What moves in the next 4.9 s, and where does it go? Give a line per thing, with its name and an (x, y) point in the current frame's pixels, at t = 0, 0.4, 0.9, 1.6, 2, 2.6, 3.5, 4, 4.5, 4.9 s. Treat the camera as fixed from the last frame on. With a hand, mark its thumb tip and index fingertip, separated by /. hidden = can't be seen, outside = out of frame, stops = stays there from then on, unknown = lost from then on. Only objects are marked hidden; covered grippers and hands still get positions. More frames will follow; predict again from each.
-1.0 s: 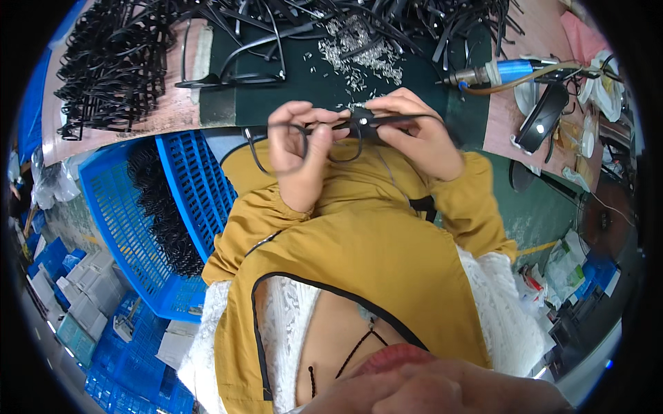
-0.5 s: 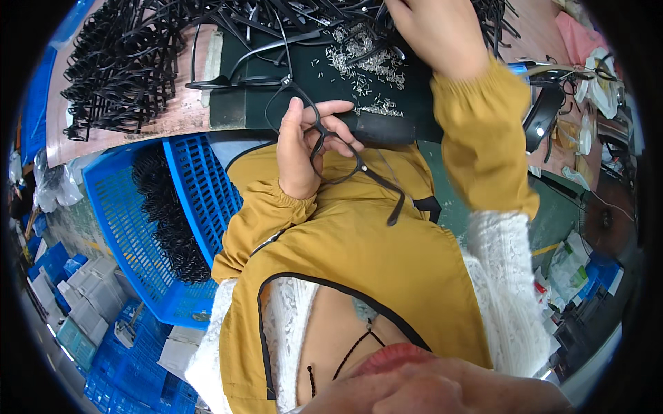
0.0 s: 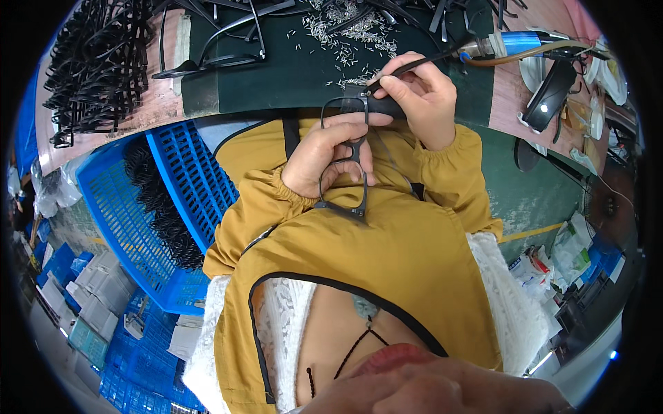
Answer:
black eyeglass frame: (347, 153) (350, 154) (356, 116) (359, 167) (358, 167) (327, 136) (342, 156) (296, 141) (197, 73) (197, 73)
blue electric screwdriver: (513, 45) (513, 45) (513, 45) (477, 35) (463, 79) (471, 35) (454, 49) (478, 46) (513, 48) (513, 48)
black eyeglass temple arm: (342, 210) (380, 235) (374, 246) (293, 232) (278, 204) (301, 256) (373, 243) (346, 215) hidden hidden
black eyeglass temple arm: (414, 64) (392, 72) (326, 17) (304, 61) (309, 76) (231, 59) (424, 144) (413, 139) hidden hidden
left hand: (358, 120)/(386, 122) (359, 123)/(385, 125) (369, 79)/(373, 54) (368, 120)/(381, 121) (370, 125)/(383, 129) (318, 102)/(357, 88) (354, 139)/(366, 129) (303, 129)/(308, 124) (192, 83)/(153, 61) outside
right hand: (381, 80)/(380, 70) (374, 83)/(375, 77) (554, 82)/(561, 68) (518, 11)/outside (515, 93)/(456, 52) (518, 11)/outside (498, 27)/(446, 13) (521, 39)/(476, 18) (539, 41)/(522, 24) outside

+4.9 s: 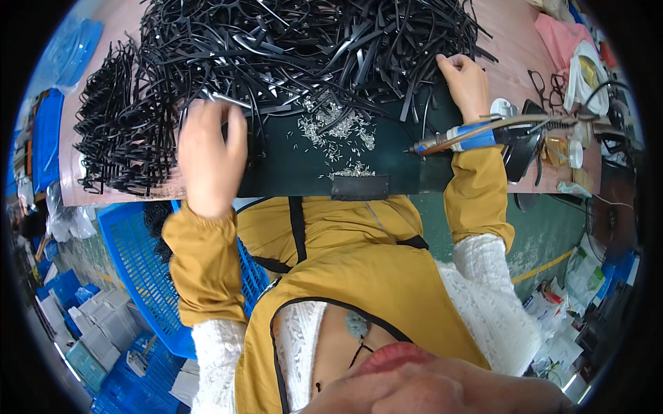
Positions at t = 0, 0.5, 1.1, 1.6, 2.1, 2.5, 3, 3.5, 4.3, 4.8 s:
black eyeglass frame: hidden hidden (342, 151) (310, 189) (319, 177) (316, 145) (328, 196) (312, 206) (335, 224) (281, 195)
black eyeglass temple arm: hidden (475, 55) (412, 219) (380, 209) (287, 203) (310, 215) (383, 217) (270, 211) (230, 185) (209, 170)
black eyeglass temple arm: hidden hidden hidden hidden hidden hidden hidden (406, 172) (398, 159) (367, 211)
left hand: (233, 103)/(230, 104) outside (358, 135)/(351, 115) (337, 182)/(336, 171) (318, 151)/(323, 146) (339, 162)/(341, 156) (350, 172)/(353, 170) (331, 190)/(311, 181) (361, 221)/(332, 204) (286, 180)/(290, 161)
right hand: (440, 57)/(448, 66) (482, 53)/(483, 51) (408, 182)/(419, 134) (369, 170)/(345, 146) (376, 166)/(373, 151) (322, 208)/(310, 207) (379, 198)/(373, 210) (375, 173)/(372, 167) (365, 161)/(363, 157) (325, 127)/(305, 100)

